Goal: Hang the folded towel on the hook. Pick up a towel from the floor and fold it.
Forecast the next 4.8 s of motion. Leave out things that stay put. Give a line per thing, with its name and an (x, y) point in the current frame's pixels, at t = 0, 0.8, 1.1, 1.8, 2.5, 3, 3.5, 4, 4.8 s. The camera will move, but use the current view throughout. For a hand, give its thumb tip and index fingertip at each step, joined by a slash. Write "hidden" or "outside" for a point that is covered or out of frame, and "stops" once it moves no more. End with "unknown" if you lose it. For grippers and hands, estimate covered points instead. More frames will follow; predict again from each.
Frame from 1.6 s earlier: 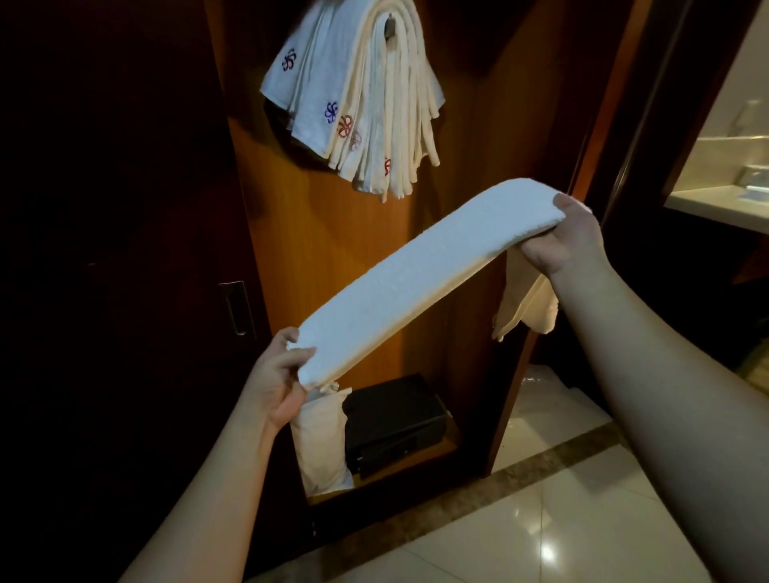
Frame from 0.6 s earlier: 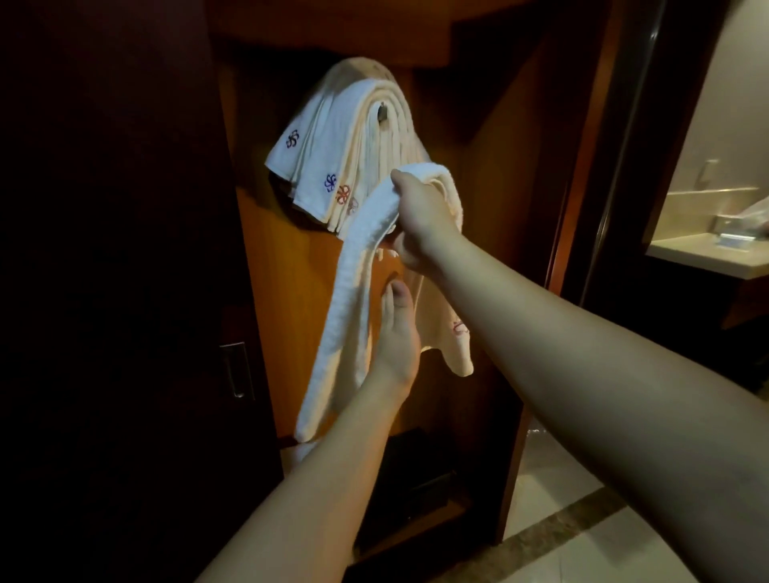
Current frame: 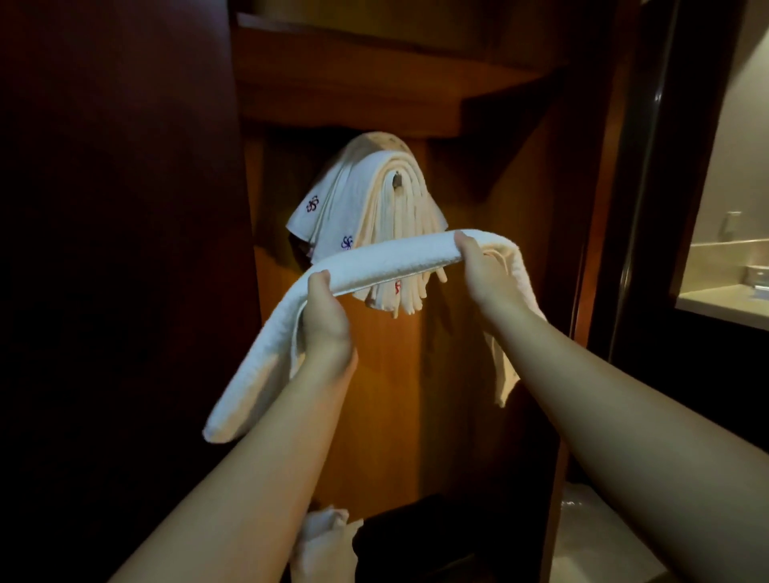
white towel with pink flower: (402, 255) (402, 147) (397, 134) (390, 149) (391, 155) (395, 155) (399, 157) (450, 256) hidden
left hand: (325, 271)/(339, 278) (345, 141)/(358, 155) (351, 128)/(366, 142) (347, 153)/(352, 166) (338, 204)/(343, 211) (328, 240)/(331, 244) (327, 289)/(322, 293) (400, 407)/(393, 391) outside/(653, 571)
right hand: (460, 234)/(453, 253) (456, 132)/(457, 149) (445, 119)/(451, 139) (431, 151)/(427, 168) (435, 196)/(427, 203) (424, 226)/(421, 232) (446, 265)/(440, 273) (483, 413)/(482, 401) outside

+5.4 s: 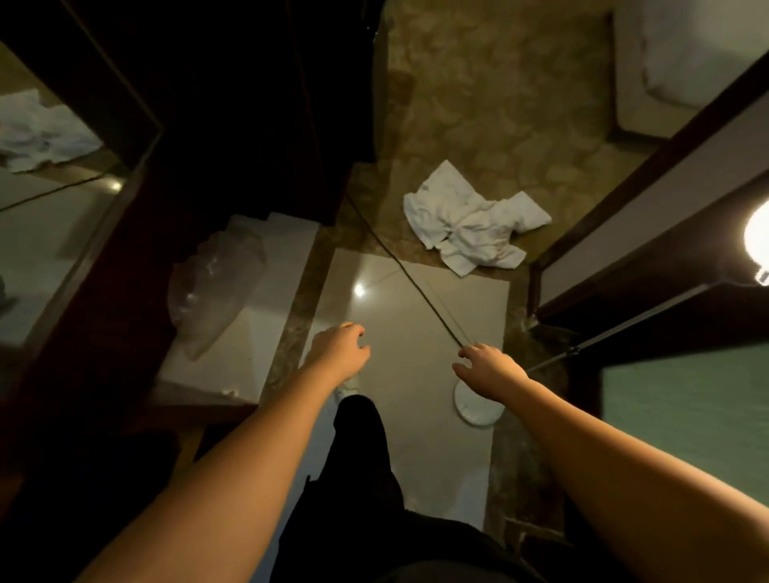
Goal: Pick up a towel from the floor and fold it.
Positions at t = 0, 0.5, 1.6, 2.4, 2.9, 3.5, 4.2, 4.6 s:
white towel with red flower: (495, 226) (495, 226) (493, 222) (473, 209) (448, 174) (425, 83) (345, 257) outside
left hand: (365, 345)/(359, 331) (410, 215)/(408, 215) (477, 222)/(474, 223) (466, 198)/(470, 196) (441, 146)/(443, 149) (372, 81)/(380, 84) (328, 202)/(252, 156) outside
right hand: (453, 364)/(460, 354) (483, 258)/(488, 263) (496, 219)/(506, 222) (498, 200)/(497, 203) (475, 158)/(477, 162) outside/(479, 3) (187, 64)/(192, 7) unknown

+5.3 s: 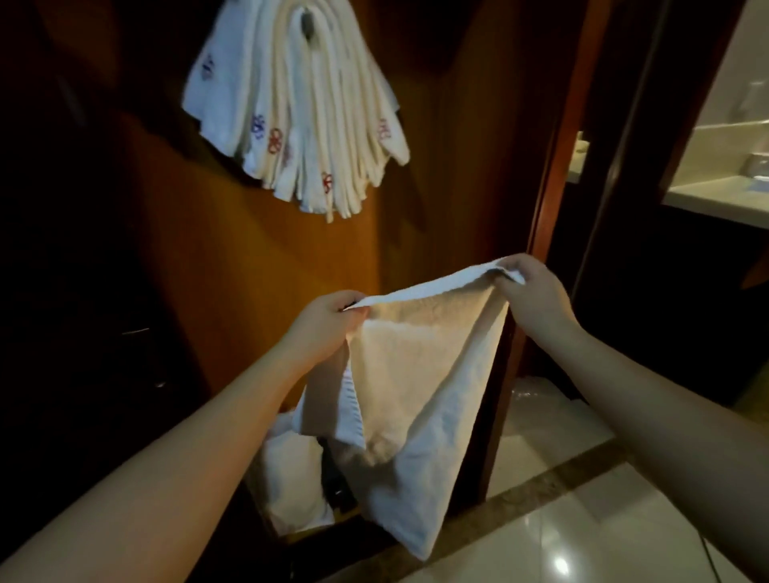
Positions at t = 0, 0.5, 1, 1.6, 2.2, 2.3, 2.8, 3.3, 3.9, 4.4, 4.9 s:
white towel with red flower: (415, 391) (367, 410) (387, 407) (360, 469) (366, 515) (367, 515) (376, 541) (409, 496) (379, 468) (379, 445) (405, 491)
left hand: (365, 305)/(379, 305) (244, 361)/(235, 373) (230, 351)/(229, 360) (237, 374)/(250, 374) (346, 399)/(364, 392) (347, 399)/(366, 393) (352, 407)/(396, 391) (344, 442)/(337, 404) (306, 345)/(293, 353) (310, 347)/(345, 358) (326, 328)/(354, 351)
right hand: (491, 269)/(490, 265) (487, 245)/(472, 259) (502, 256)/(496, 265) (472, 348)/(456, 356) (370, 391)/(348, 393) (378, 391)/(354, 394) (375, 427)/(371, 363) (424, 351)/(401, 345) (475, 349)/(461, 368) (461, 291)/(434, 300) (479, 392)/(438, 361)

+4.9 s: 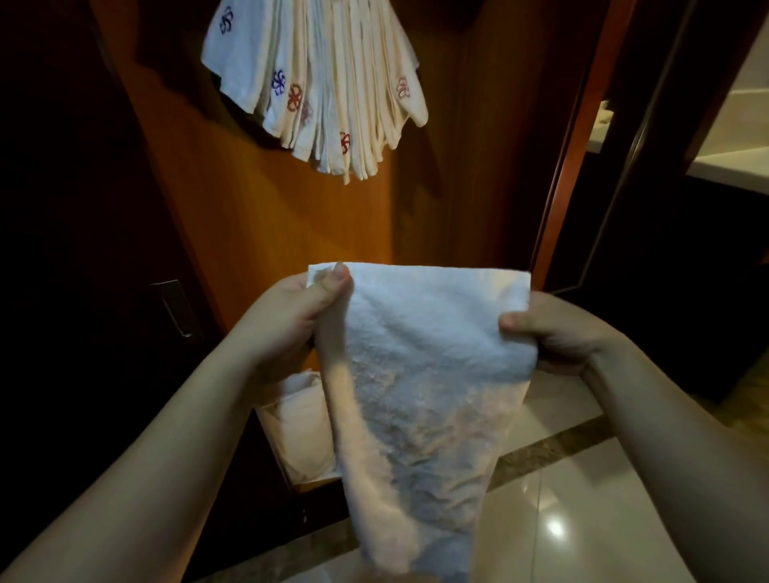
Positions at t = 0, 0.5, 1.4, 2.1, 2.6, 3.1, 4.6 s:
white towel with red flower: (421, 415) (393, 443) (407, 442) (407, 426) (407, 414) (423, 372) (402, 335)
left hand: (351, 266)/(375, 292) (346, 308)/(363, 333) (389, 353)/(399, 348) unknown
right hand: (493, 327)/(453, 306) (450, 329)/(437, 341) (407, 358)/(376, 365) unknown

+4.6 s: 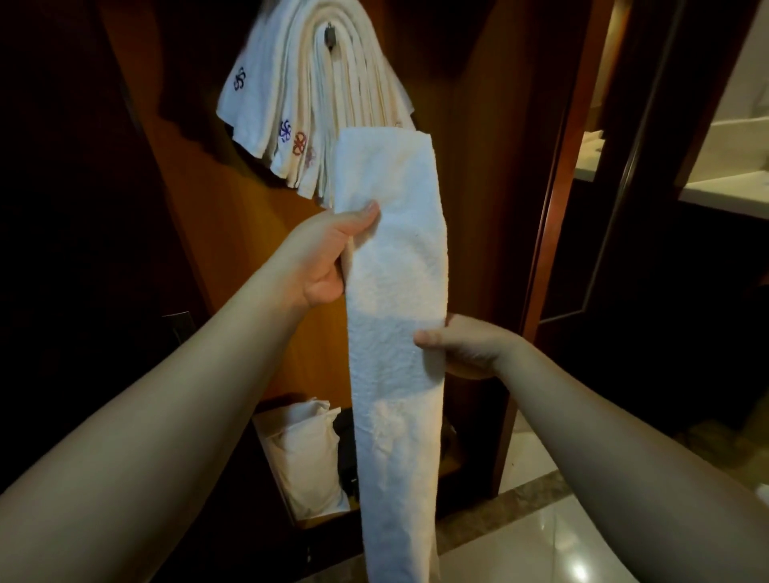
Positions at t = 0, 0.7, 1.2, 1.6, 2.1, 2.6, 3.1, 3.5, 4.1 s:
white towel with red flower: (394, 361) (398, 340) (412, 381) (411, 400) (412, 243) (393, 167) (429, 177) (456, 196) (448, 213)
left hand: (380, 208)/(383, 205) (367, 183)/(364, 185) (360, 201)/(353, 203) (362, 261)/(360, 269) (333, 259)/(371, 282) (385, 239)/(360, 195) (322, 299)/(327, 300) (290, 315)/(294, 324) (287, 312)/(289, 288)
right hand: (411, 350)/(386, 329) (436, 390)/(391, 375) (439, 342)/(396, 360) (434, 350)/(395, 355) (436, 181)/(405, 202) (376, 134)/(367, 175) (448, 113)/(437, 147) (499, 137)/(499, 163) (523, 156)/(515, 174)

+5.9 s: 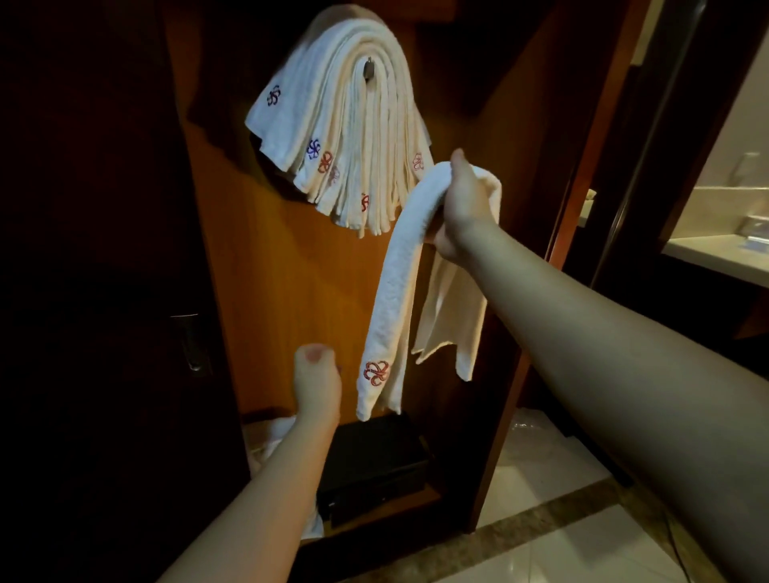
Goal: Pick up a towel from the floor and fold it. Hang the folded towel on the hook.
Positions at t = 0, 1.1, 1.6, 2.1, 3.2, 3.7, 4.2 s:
white towel with red flower: (433, 186) (375, 132) (357, 68) outside (356, 21) (363, 22) (374, 23)
left hand: (329, 352)/(328, 345) (310, 143)/(344, 159) (286, 41)/(292, 57) outside (294, 93)/(304, 106) unknown
right hand: (448, 154)/(425, 180) (409, 60)/(406, 102) (429, 28)/(415, 70) outside (426, 102)/(415, 112) unknown

